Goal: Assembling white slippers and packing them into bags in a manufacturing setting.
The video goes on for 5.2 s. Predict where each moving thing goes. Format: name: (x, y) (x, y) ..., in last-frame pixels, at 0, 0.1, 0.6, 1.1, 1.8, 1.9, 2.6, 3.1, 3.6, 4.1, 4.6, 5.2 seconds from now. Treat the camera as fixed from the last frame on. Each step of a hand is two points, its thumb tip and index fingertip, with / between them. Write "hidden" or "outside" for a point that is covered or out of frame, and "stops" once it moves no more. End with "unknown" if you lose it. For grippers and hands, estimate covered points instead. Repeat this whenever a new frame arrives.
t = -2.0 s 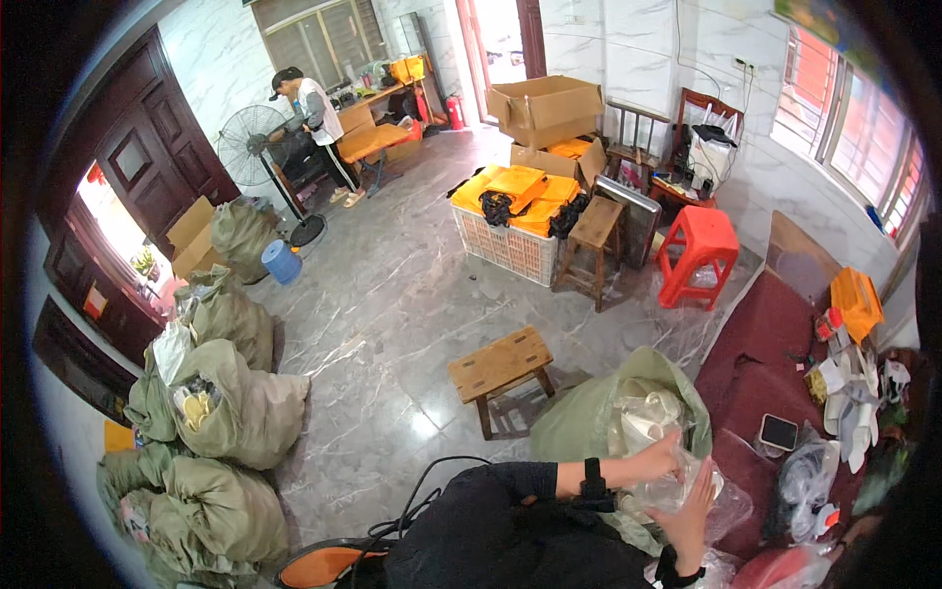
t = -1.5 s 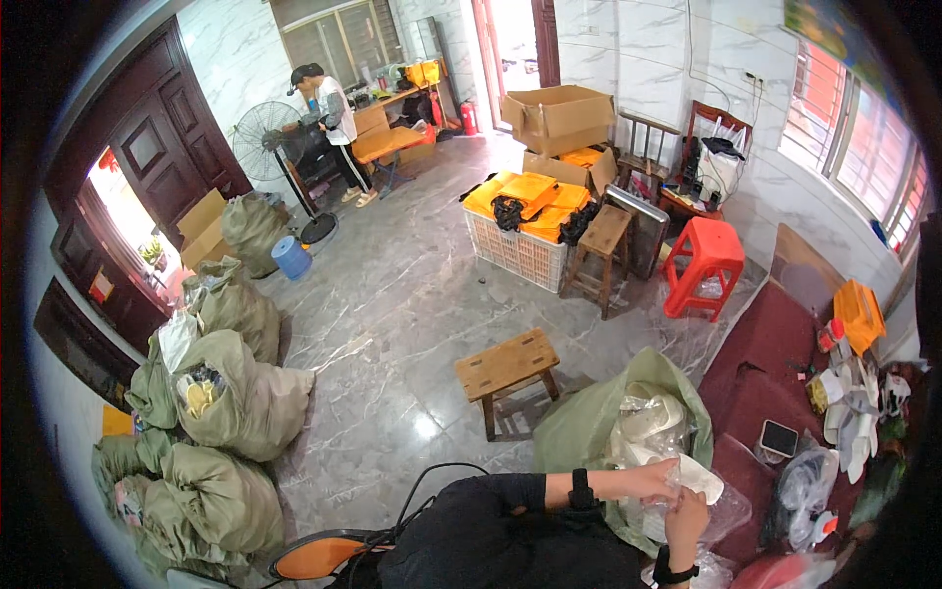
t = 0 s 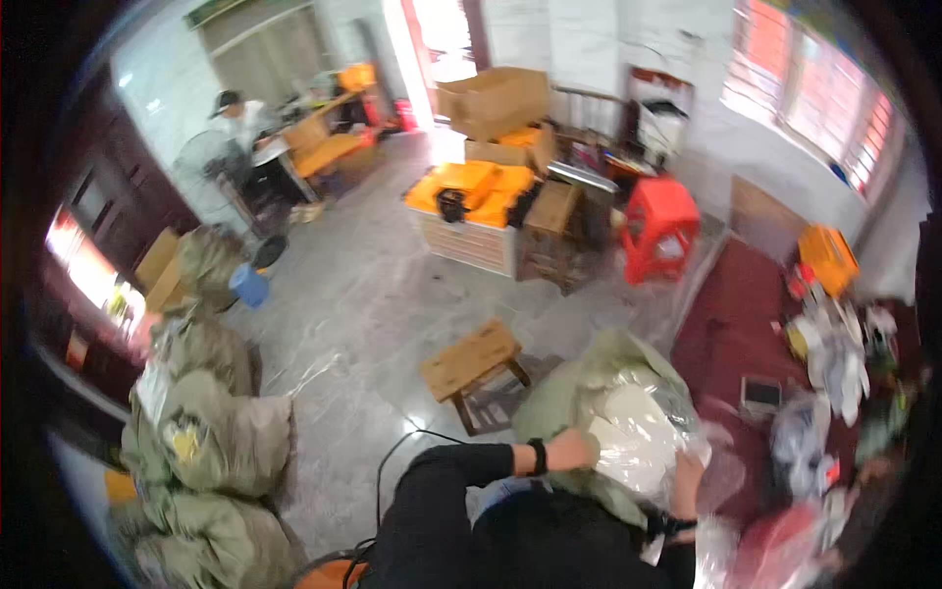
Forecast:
bagged pair of white slippers: (648, 445) (650, 443) (670, 449) (681, 457) (681, 457) (681, 457) (681, 457) (681, 457) (681, 457) hidden hidden hidden
green woven sack: (606, 412) (604, 409) (623, 413) (633, 421) (677, 420) (677, 420) (677, 420) (677, 420) hidden hidden hidden hidden
left hand: (582, 458)/(582, 455) (560, 458)/(557, 457) (547, 462)/(546, 460) (558, 463)/(563, 450) (641, 570)/(667, 571) (647, 568)/(671, 572) (637, 551)/(654, 560) (636, 547)/(654, 553) (630, 543)/(650, 551) (631, 537)/(647, 545) (651, 540)/(658, 543) (671, 560)/(675, 563)
right hand: (680, 450)/(677, 460) (673, 449)/(668, 456) (639, 440)/(641, 445) (627, 518)/(635, 519) outside outside outside outside outside outside outside outside

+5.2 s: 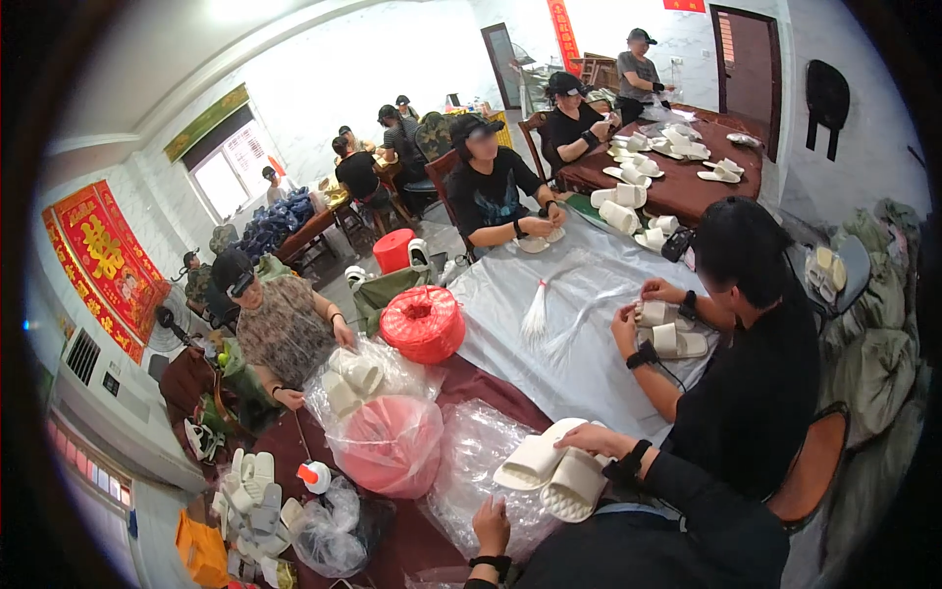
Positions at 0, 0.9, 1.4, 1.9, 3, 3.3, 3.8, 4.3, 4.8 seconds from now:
pair of white slippers: (556, 468) (572, 498) (570, 475) (558, 465) (559, 442) (540, 414) (540, 412) (547, 430) (531, 435)
clear plastic bag: (483, 474) (495, 472) (493, 473) (496, 472) (512, 463) (529, 430) (533, 419) (545, 436) (534, 443)
left hand: (505, 508)/(502, 502) (499, 474)/(495, 463) (504, 482)/(500, 470) (510, 480)/(506, 465) (534, 462)/(525, 439) (565, 473)/(563, 451) (538, 478)/(500, 453) (545, 480)/(542, 461) (476, 450)/(481, 442)
right hand: (557, 448)/(560, 451) (552, 470)/(562, 474) (567, 446)/(570, 452) (559, 443)/(553, 450) (560, 434)/(549, 442) (558, 419)/(543, 421) (554, 411)/(538, 410) (557, 410)/(548, 403) (561, 465)/(562, 443)

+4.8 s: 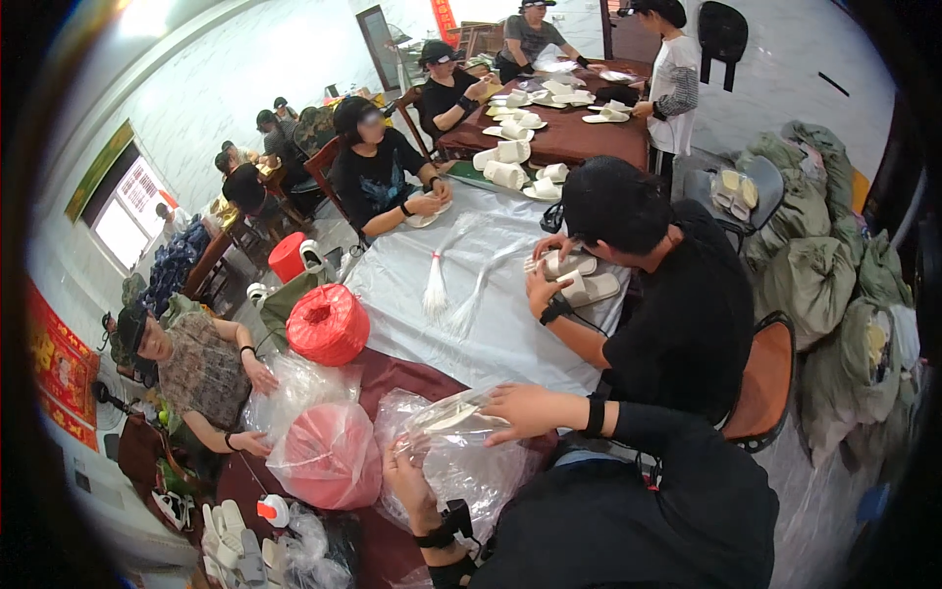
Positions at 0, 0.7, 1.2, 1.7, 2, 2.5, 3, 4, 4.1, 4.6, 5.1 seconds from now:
pair of white slippers: (449, 417) (467, 474) (466, 554) (549, 545) outside outside stops
clear plastic bag: (453, 424) (446, 468) (465, 545) (553, 543) outside outside outside stops
left hand: (402, 445)/(405, 435) (356, 482)/(366, 481) (445, 507)/(489, 499) (527, 568)/(509, 573) (583, 580)/outside (623, 588)/outside (609, 578)/(611, 578) (707, 555)/(711, 552) (713, 546)/(715, 543) (704, 570)/(697, 567) outside
right hand: (489, 440)/(485, 416) (501, 397)/(494, 394) (518, 457)/(466, 426) (548, 489)/(534, 482) (480, 538)/(469, 534) outside (527, 567)/(502, 557) (550, 561)/(553, 565) (552, 561)/(554, 564) (552, 557)/(553, 560) (585, 564)/(573, 566)

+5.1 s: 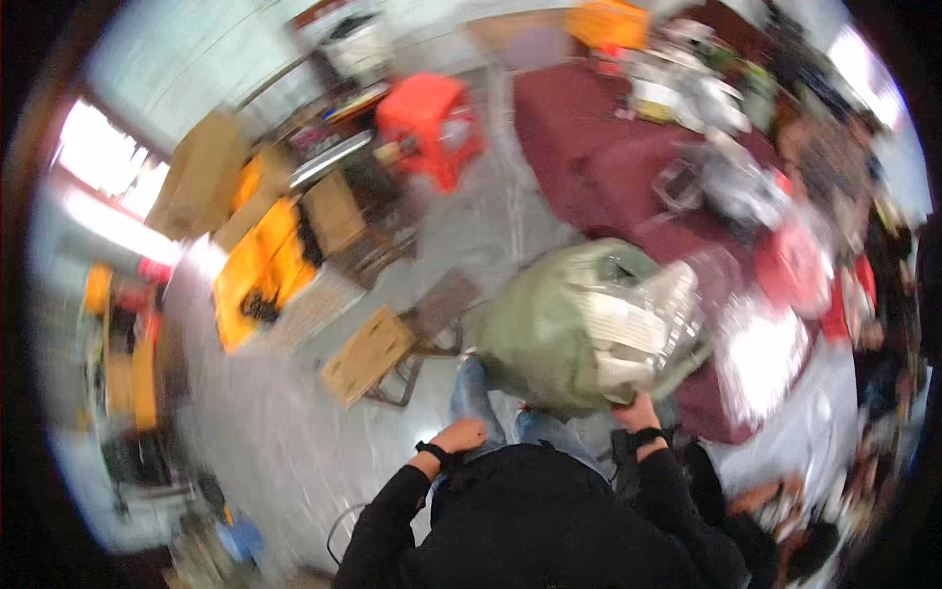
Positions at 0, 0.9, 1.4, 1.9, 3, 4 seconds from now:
bagged pair of white slippers: (665, 302) (665, 302) (665, 302) (651, 310) (563, 326) (563, 326)
green woven sack: (574, 327) (598, 336) (617, 351) (602, 345) (625, 358) (519, 444)
left hand: (487, 437)/(479, 434) (613, 270)/(620, 258) (616, 272)/(613, 263) (539, 276)/(531, 265) (543, 299)/(536, 286) (567, 336)/(568, 331)
right hand: (617, 401)/(618, 389) (596, 414)/(592, 419) (629, 419)/(635, 423) (670, 305)/(706, 316) (655, 389)/(677, 400) (488, 507)/(494, 496)

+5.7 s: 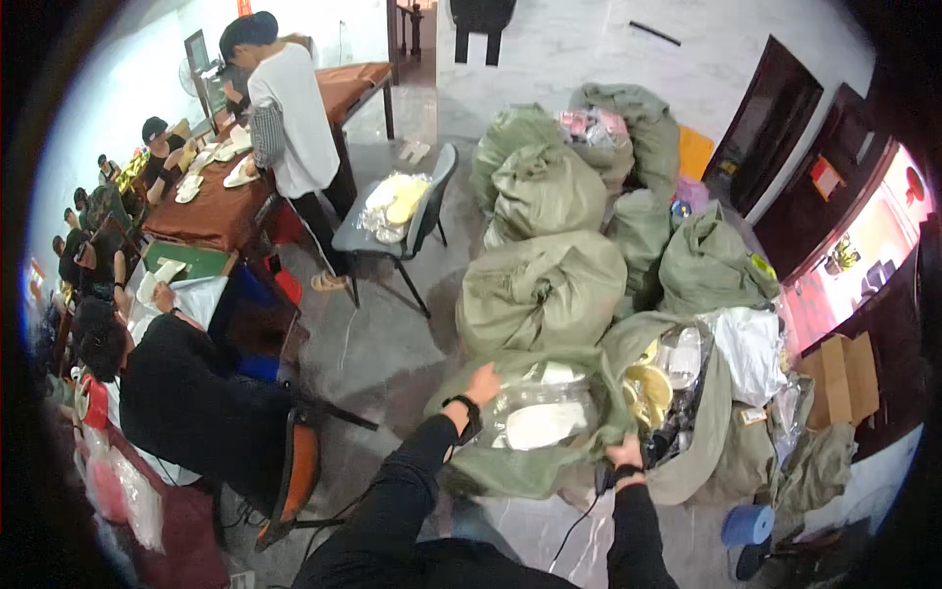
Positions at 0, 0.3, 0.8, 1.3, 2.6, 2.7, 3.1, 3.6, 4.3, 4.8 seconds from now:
green woven sack: (533, 420) (546, 422) (561, 411) (561, 411) (561, 411) (561, 411) (561, 411) hidden hidden hidden
gray padded chair: (397, 211) (397, 211) (397, 211) (397, 211) (418, 206) (422, 203) (420, 207) (420, 213) (429, 224) (428, 233)
left hand: (503, 374)/(502, 368) (524, 381)/(523, 367) (391, 447)/(394, 443) (333, 394)/(336, 391) (309, 158)/(298, 141) (311, 160)/(299, 142) (309, 166)/(295, 152) (431, 258)/(440, 277) (453, 252)/(459, 260) (279, 127)/(267, 132)
right hand: (609, 444)/(623, 427) (636, 443)/(643, 438) (648, 402)/(662, 402) (377, 348)/(382, 348) (459, 221)/(474, 222) (461, 218)/(476, 219) (464, 223)/(475, 222) (495, 192)/(506, 199) (486, 189)/(489, 187) (482, 189)/(487, 186)

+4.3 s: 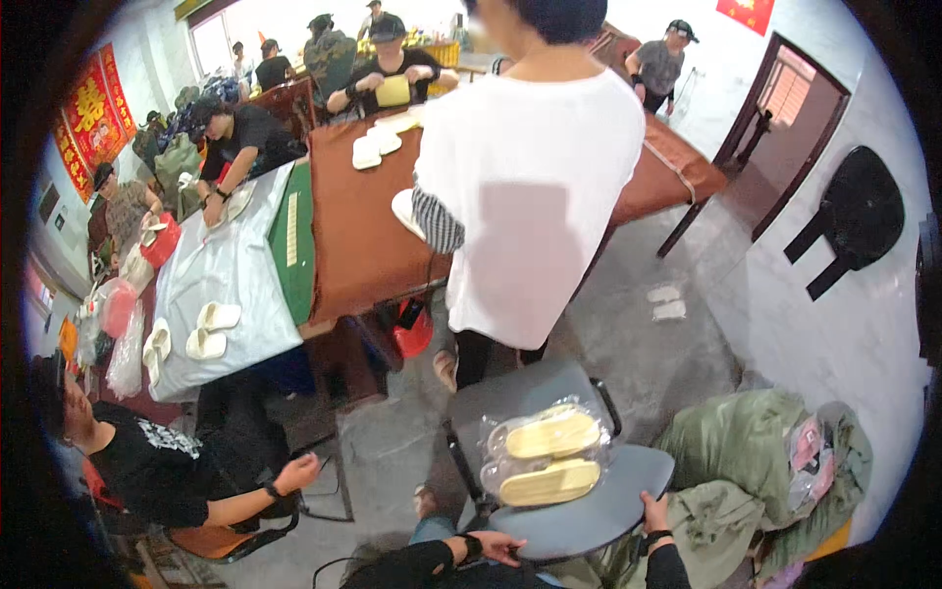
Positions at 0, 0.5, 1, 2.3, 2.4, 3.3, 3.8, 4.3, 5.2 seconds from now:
gray padded chair: (552, 464) (547, 457) (553, 461) (478, 465) (475, 459) (416, 423) (416, 423) hidden hidden
left hand: (521, 538)/(517, 545) (438, 202)/(420, 186) (463, 208)/(451, 183) (411, 506)/(422, 512) (407, 505)/(418, 512) (449, 458)/(463, 466) (560, 463)/(565, 470) (614, 336)/(619, 339) (658, 286)/(648, 289)
right hand: (642, 492)/(651, 483) (640, 485)/(652, 478) (647, 490)/(657, 485) (561, 510)/(558, 506) (556, 510)/(552, 506) (549, 500)/(548, 496) (658, 396)/(651, 393) (700, 332)/(693, 332) (669, 329)/(665, 334)

